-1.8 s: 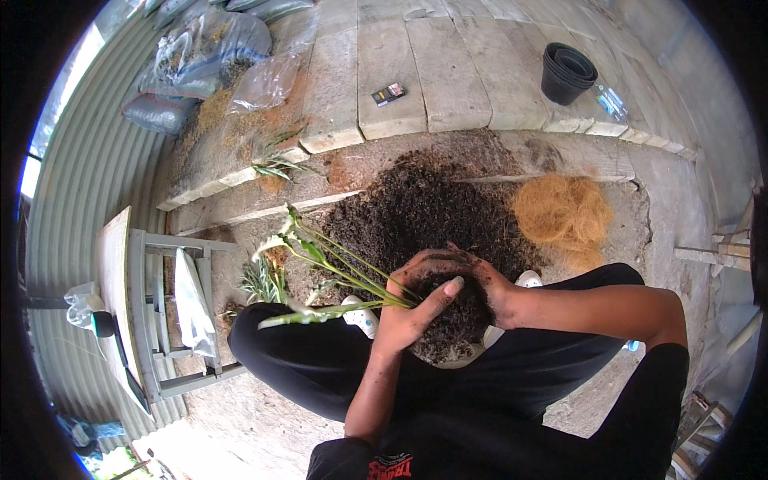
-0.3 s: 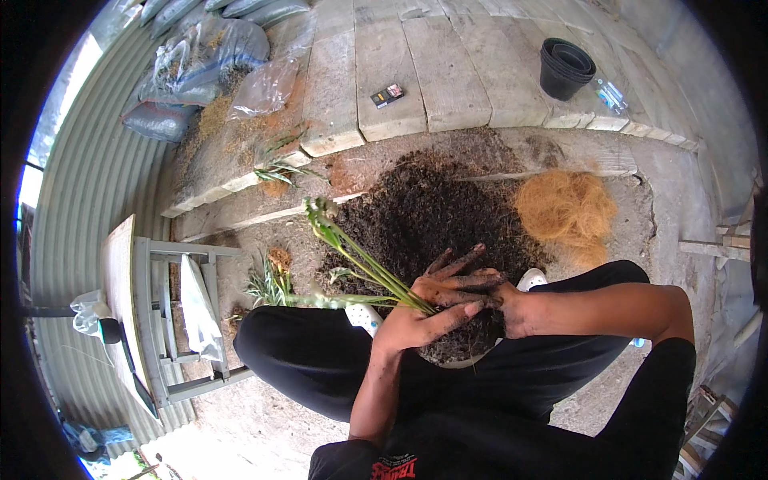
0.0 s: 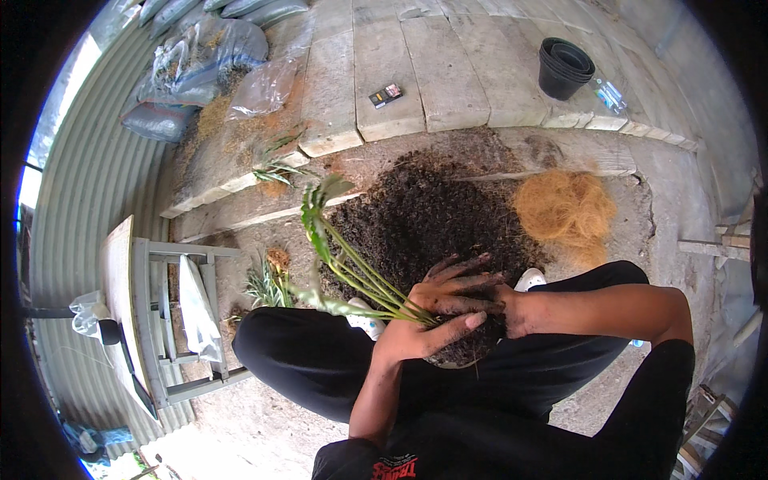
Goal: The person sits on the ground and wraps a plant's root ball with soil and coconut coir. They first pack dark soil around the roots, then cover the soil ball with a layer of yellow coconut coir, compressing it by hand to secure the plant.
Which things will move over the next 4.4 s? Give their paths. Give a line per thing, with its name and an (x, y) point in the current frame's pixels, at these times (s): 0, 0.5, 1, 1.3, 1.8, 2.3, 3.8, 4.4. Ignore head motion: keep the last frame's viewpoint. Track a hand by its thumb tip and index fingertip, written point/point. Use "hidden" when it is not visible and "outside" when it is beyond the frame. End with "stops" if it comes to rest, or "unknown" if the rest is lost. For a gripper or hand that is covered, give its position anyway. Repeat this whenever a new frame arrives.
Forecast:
leafy plant with soil root ball: (463, 326) (461, 326) (462, 314) (462, 311) (459, 299) (464, 297) (445, 265) (421, 273)
left hand: (480, 325)/(493, 304) (475, 318)/(484, 308) (472, 332)/(481, 263) (479, 314)/(486, 288) (473, 303)/(478, 271) (470, 285)/(466, 253) (449, 269)/(423, 247) (401, 282)/(410, 242)
right hand: (453, 296)/(429, 306) (454, 282)/(432, 294) (460, 270)/(432, 282) (465, 270)/(439, 277) (465, 265)/(439, 270) (471, 254)/(443, 261) (479, 235)/(450, 239) (465, 223)/(428, 244)

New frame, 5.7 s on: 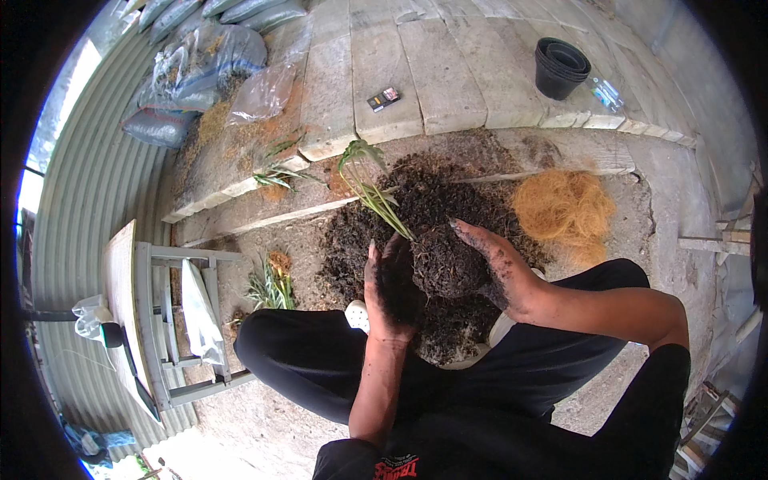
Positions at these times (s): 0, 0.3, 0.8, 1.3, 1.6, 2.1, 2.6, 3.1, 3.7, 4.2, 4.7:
leafy plant with soil root ball: (448, 260) (445, 270) (440, 285) (435, 265) (430, 269) (426, 273) (457, 282) (458, 284) (465, 291) stops
left hand: (376, 250)/(405, 230) (410, 255)/(422, 229) (402, 269)/(427, 241) (393, 262)/(414, 232) (394, 255)/(420, 234) (390, 256)/(418, 238) (428, 276)/(433, 252) (426, 276)/(422, 239) (444, 279)/(443, 242) (437, 275)/(440, 245) (432, 270)/(438, 246)
right hand: (469, 227)/(444, 233) (461, 240)/(440, 242) (451, 255)/(436, 254) (449, 244)/(442, 236) (434, 272)/(438, 244) (427, 290)/(432, 219) (454, 237)/(434, 252) (457, 243)/(436, 254) (464, 252)/(447, 259) stops

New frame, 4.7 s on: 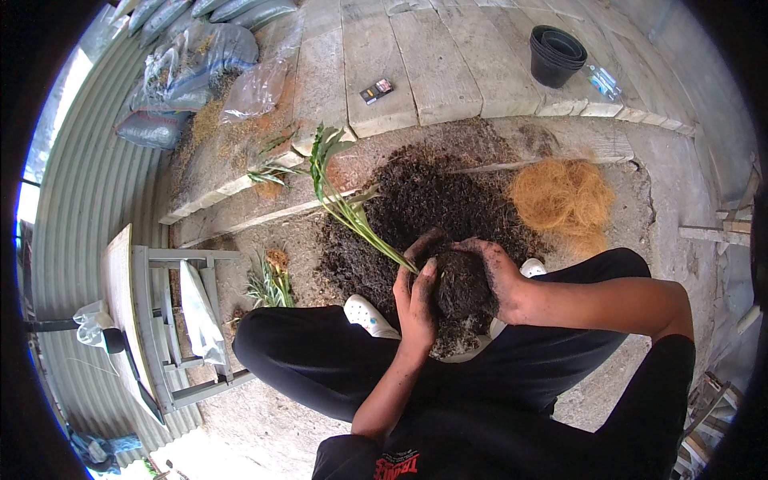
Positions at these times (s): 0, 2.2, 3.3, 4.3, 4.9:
left hand: (429, 264)/(434, 239) (439, 278)/(444, 263) (431, 277)/(437, 261) (437, 285)/(427, 265) (430, 273)/(431, 259)
right hand: (460, 247)/(443, 257) (470, 259)/(443, 264) (464, 254)/(438, 260) (469, 257)/(442, 266) (470, 262)/(442, 272)

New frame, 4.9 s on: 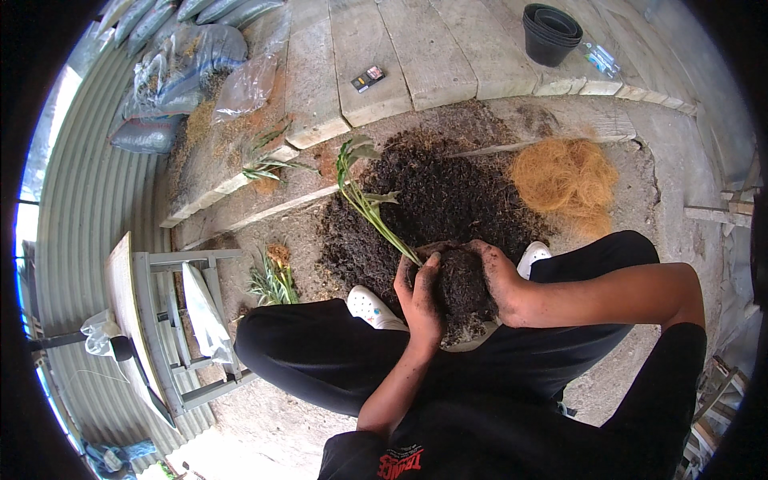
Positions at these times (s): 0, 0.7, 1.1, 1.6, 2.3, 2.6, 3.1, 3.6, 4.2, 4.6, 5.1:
left hand: (428, 262)/(429, 247) (433, 265)/(431, 249) (437, 267)/(438, 253) (436, 260)/(447, 247) (424, 261)/(436, 247) (422, 261)/(431, 248) (427, 260)/(440, 247) (428, 262)/(441, 251) (419, 260)/(439, 249) (413, 263)/(432, 248) (415, 262)/(432, 247)

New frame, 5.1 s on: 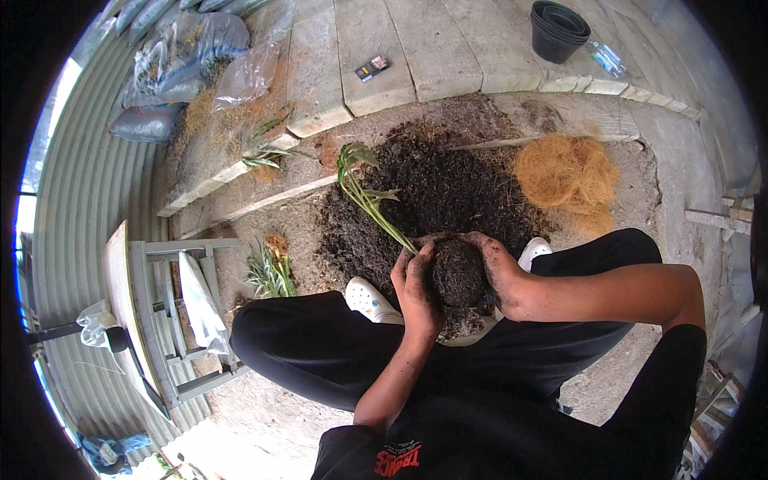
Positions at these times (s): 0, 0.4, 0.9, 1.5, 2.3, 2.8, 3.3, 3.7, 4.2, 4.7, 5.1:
leafy plant with soil root ball: (456, 272) (456, 272) (456, 273) (457, 274) (457, 274) (457, 274) (457, 274) (459, 274) (453, 272) (461, 277) (467, 284)

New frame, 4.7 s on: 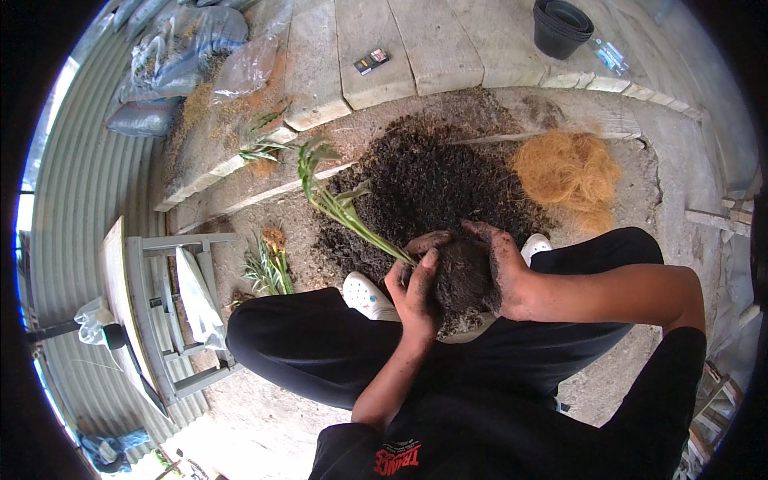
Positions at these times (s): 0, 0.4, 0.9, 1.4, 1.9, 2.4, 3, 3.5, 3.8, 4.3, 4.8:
left hand: (429, 257)/(438, 241) (443, 271)/(445, 251) (422, 255)/(426, 224) (436, 255)/(439, 240) (433, 252)/(435, 240) (429, 256)/(433, 243) (425, 252)/(432, 241) stops

